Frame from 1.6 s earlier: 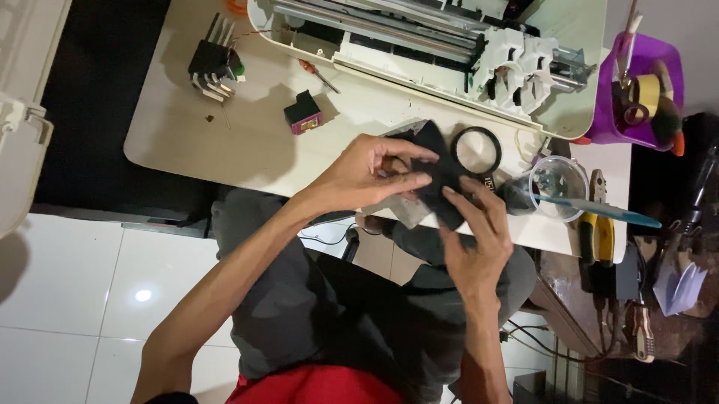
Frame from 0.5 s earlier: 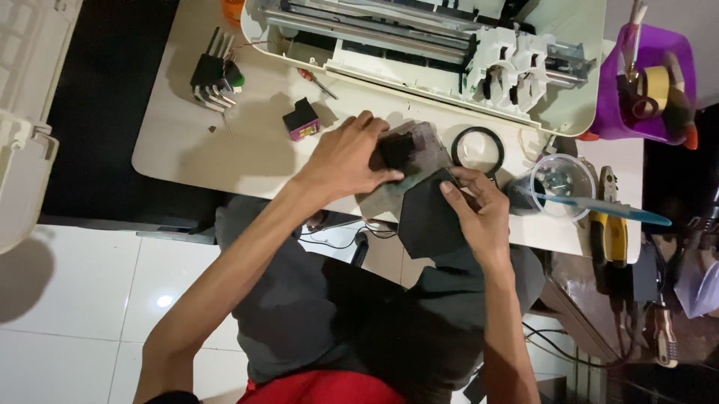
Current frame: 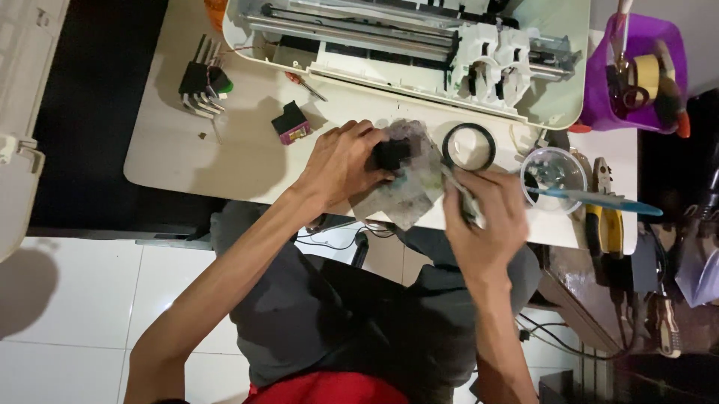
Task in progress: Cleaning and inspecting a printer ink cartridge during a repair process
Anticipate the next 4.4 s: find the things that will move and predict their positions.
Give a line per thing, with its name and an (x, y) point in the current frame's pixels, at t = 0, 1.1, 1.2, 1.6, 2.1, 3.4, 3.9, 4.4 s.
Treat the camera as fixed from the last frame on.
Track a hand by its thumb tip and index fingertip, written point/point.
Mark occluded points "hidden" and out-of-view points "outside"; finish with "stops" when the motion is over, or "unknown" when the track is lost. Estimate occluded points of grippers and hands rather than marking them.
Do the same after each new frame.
black cloth: (465, 200) (435, 167) (420, 179) (408, 197) (572, 260) (606, 208) stops
ink-stained grey wipe: (407, 183) (407, 183) (407, 183) (407, 183) (407, 183) (393, 175) (393, 143) (378, 151)
black ink cartridge: (391, 154) (387, 157) (388, 157) (388, 152) (390, 153) (379, 151) (378, 143) (375, 150)
left hand: (385, 177)/(385, 140) (387, 185)/(390, 136) (391, 183)/(393, 131) (394, 172)/(404, 136) (390, 179)/(398, 137) (380, 185)/(390, 137) (375, 172)/(390, 125) (374, 179)/(389, 132)
right hand: (452, 177)/(456, 172) (431, 166)/(424, 151) (419, 179)/(413, 160) (416, 207)/(407, 190) (617, 250)/(612, 247) (419, 183)/(435, 171) (436, 160)/(439, 150) (408, 159)/(392, 143)

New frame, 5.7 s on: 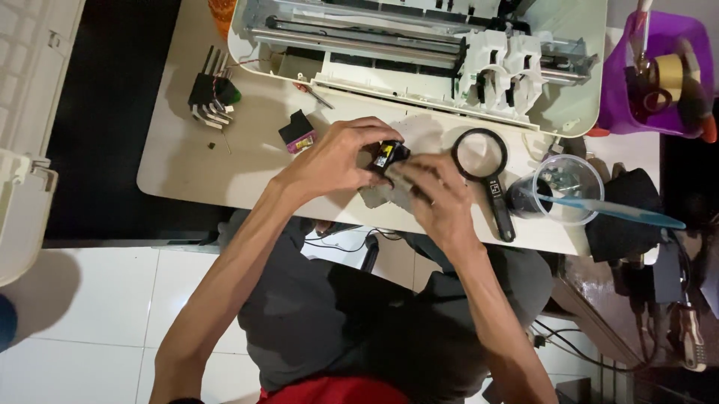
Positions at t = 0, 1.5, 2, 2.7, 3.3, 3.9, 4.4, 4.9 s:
ink-stained grey wipe: (393, 189) (418, 193) (411, 189) (412, 194) (414, 186) (409, 173) (407, 172) (409, 178)
black ink cartridge: (388, 156) (403, 164) (397, 158) (403, 159) (409, 141) (402, 139) (397, 136) (393, 133)
left hand: (386, 182)/(403, 140) (394, 183)/(424, 140) (391, 183)/(425, 139) (399, 179)/(407, 125) (390, 151)/(397, 133) (402, 141)/(393, 135) (400, 135)/(390, 132) (390, 120)/(392, 116)
right hand: (410, 173)/(393, 166) (429, 170)/(430, 163) (424, 165)/(423, 158) (431, 165)/(428, 157) (421, 170)/(424, 162) (418, 155)/(420, 148) (411, 155)/(415, 147) (436, 158)/(437, 153)

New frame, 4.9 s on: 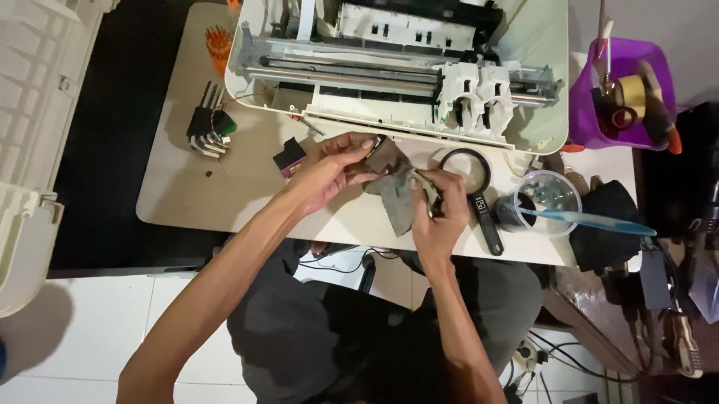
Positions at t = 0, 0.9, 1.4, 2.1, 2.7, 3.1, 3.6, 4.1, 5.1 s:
ink-stained grey wipe: (398, 196) (403, 194) (400, 193) (419, 202) (415, 196) (406, 199) (399, 196) stops
black ink cartridge: (382, 155) (374, 159) (388, 172) (408, 175) (389, 174) (390, 168) (385, 165) stops
left hand: (378, 143)/(380, 139) (366, 169)/(375, 134) (383, 191)/(383, 155) (405, 196)/(403, 161) (380, 178)/(393, 152) (384, 186)/(385, 155) (380, 181)/(375, 157) (377, 167)/(383, 154) (366, 173)/(371, 156)
right hand: (423, 176)/(423, 172) (425, 174)/(423, 161) (398, 191)/(413, 151) (424, 186)/(438, 163) (432, 192)/(431, 172) (423, 189)/(416, 175) (414, 189)/(403, 175) (420, 184)/(405, 175) (410, 187)/(401, 179)

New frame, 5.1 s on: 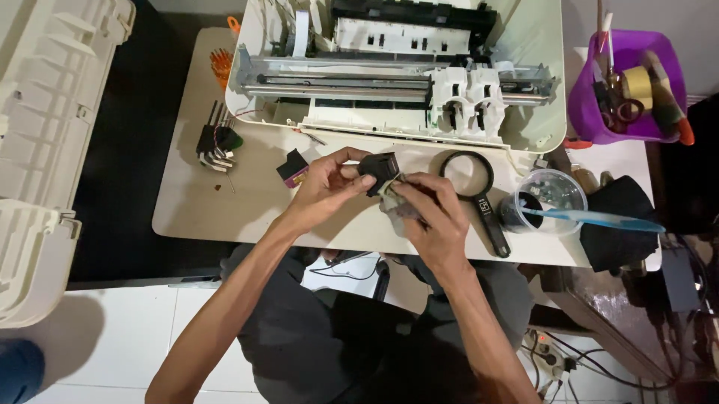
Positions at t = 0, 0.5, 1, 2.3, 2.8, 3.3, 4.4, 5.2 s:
black ink cartridge: (379, 172) (384, 172) (381, 173) (381, 177) (385, 175) (389, 173) (383, 175) (372, 188)
left hand: (365, 181)/(370, 164) (374, 189)/(375, 166) (381, 190)/(375, 167) (380, 187)/(367, 176) (379, 200)/(377, 168) (378, 194)/(382, 174) (367, 193)/(375, 174) (365, 205)/(373, 178)
right hand: (407, 193)/(397, 186) (410, 195)/(402, 187) (409, 191)/(402, 184) (394, 205)/(383, 200) (408, 205)/(409, 195) (389, 190)/(391, 178) (388, 213)/(385, 197) (419, 192)/(399, 178)

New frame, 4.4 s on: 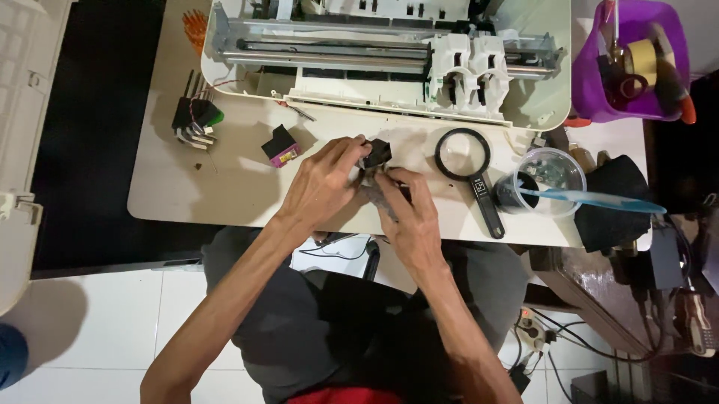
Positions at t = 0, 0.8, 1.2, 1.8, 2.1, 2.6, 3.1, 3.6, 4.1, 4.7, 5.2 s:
ink-stained grey wipe: (382, 191) (392, 175) (403, 178) (398, 186) (392, 189) (394, 188) (389, 192) (404, 179) (401, 175) (405, 185) (405, 182)
black ink cartridge: (376, 154) (365, 167) (364, 167) (362, 162) (365, 162) (367, 163) (368, 165) (364, 164) (365, 167) (357, 168) (354, 168)
left hand: (359, 173)/(368, 153) (357, 186)/(366, 156) (352, 188)/(365, 154) (357, 185)/(363, 152) (361, 186)/(365, 153) (363, 180)/(367, 156) (364, 184)/(370, 157) (357, 185)/(368, 152) (359, 189)/(368, 154) (350, 187)/(357, 152) (343, 166)/(372, 152)
right hand: (381, 194)/(378, 177) (414, 172)/(393, 157) (412, 170)/(401, 154) (401, 181)/(395, 170) (389, 180)/(387, 170) (389, 179)/(389, 168) (382, 187)/(381, 176) (415, 173)/(411, 158) (413, 171)/(403, 154) (418, 165)/(416, 155) (411, 172)/(402, 161)

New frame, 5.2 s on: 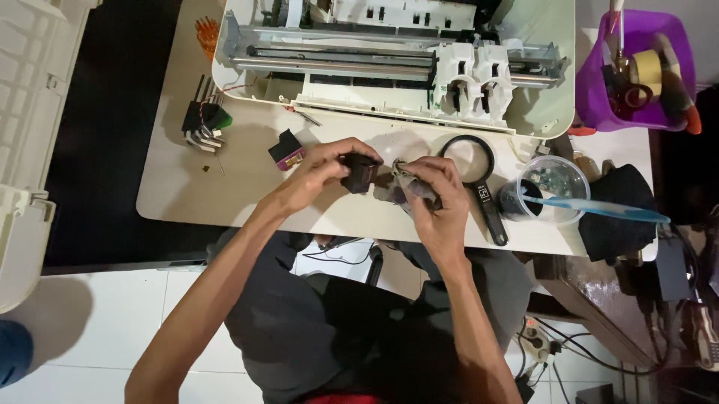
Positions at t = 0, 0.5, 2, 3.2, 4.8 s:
ink-stained grey wipe: (409, 187) (399, 186) (405, 190) (399, 187) (388, 195)
black ink cartridge: (358, 173) (374, 167) (372, 153) (375, 158) (384, 154)
left hand: (348, 171)/(377, 157) (361, 162)/(400, 150) (370, 172)/(373, 138) (369, 177)/(370, 153) (375, 168)/(381, 143)
right hand: (416, 178)/(406, 167) (408, 176)/(399, 167) (413, 180)/(411, 173) (399, 176)/(395, 168) (416, 207)/(401, 192)

